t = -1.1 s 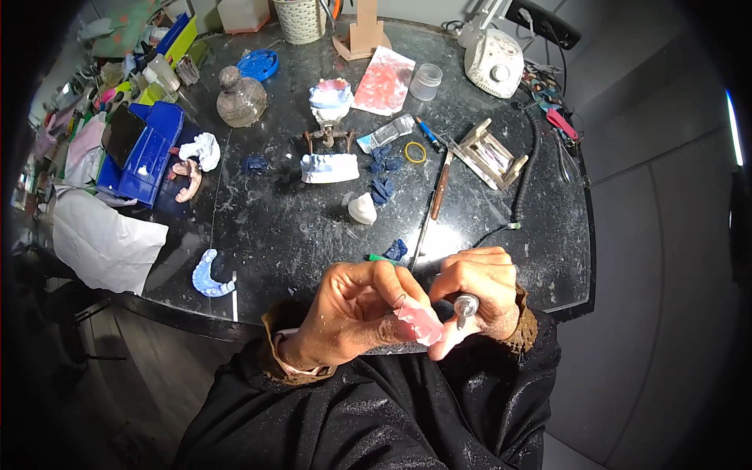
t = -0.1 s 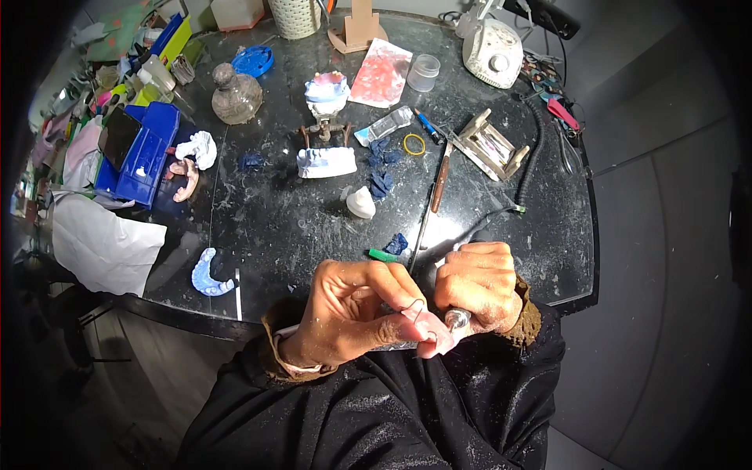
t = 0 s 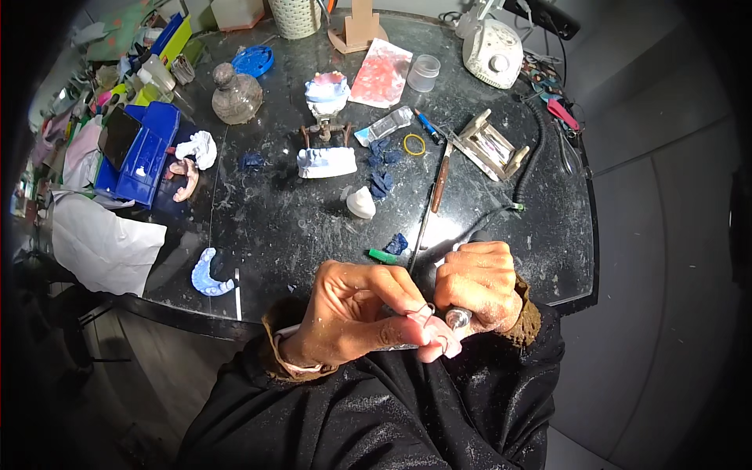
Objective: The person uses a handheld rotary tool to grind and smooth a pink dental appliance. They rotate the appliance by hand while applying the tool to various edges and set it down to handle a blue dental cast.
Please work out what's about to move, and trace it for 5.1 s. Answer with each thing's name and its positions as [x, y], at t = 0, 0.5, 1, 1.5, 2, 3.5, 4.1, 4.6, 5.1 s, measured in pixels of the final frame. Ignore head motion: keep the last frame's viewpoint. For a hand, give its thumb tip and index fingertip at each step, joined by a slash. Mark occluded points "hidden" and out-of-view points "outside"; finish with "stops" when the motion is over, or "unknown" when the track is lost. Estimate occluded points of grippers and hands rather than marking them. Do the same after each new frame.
pink dental appliance: [436, 330] [421, 287] [413, 276] [416, 326] [426, 323] [433, 315] [419, 339] stops
handheld rotary tool: [458, 316] [505, 292] [480, 313] [461, 312] [459, 317] [490, 326] [440, 311] [438, 318] [436, 318]
left hand: [417, 336]/[409, 318] [404, 319]/[408, 296] [389, 293]/[400, 282] [399, 313]/[418, 322] [400, 309]/[422, 315] [398, 313]/[397, 289] [400, 326]/[408, 314] stops
right hand: [424, 341]/[448, 301] [439, 340]/[461, 265] [419, 289]/[430, 265] [408, 340]/[440, 300] [409, 351]/[432, 299] [418, 343]/[436, 300] [404, 341]/[435, 297] stops

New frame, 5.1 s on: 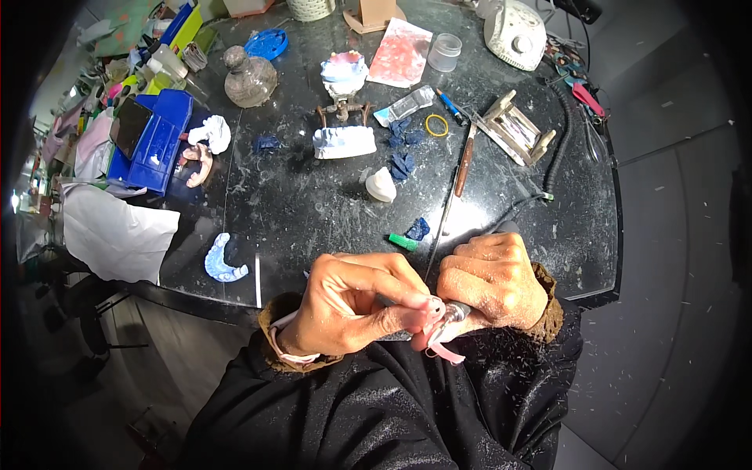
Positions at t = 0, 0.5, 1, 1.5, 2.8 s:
pink dental appliance: [436, 337] [427, 340] [427, 346] [421, 345] [434, 271]
handheld rotary tool: [457, 310] [456, 307] [459, 315] [453, 318] [510, 262]
left hand: [420, 320]/[429, 309] [423, 316]/[414, 311] [409, 312]/[423, 318] [401, 316]/[418, 324] [385, 305]/[398, 290]
right hand: [425, 334]/[458, 290] [431, 343]/[455, 293] [431, 339]/[458, 297] [429, 326]/[457, 295] [448, 260]/[461, 244]

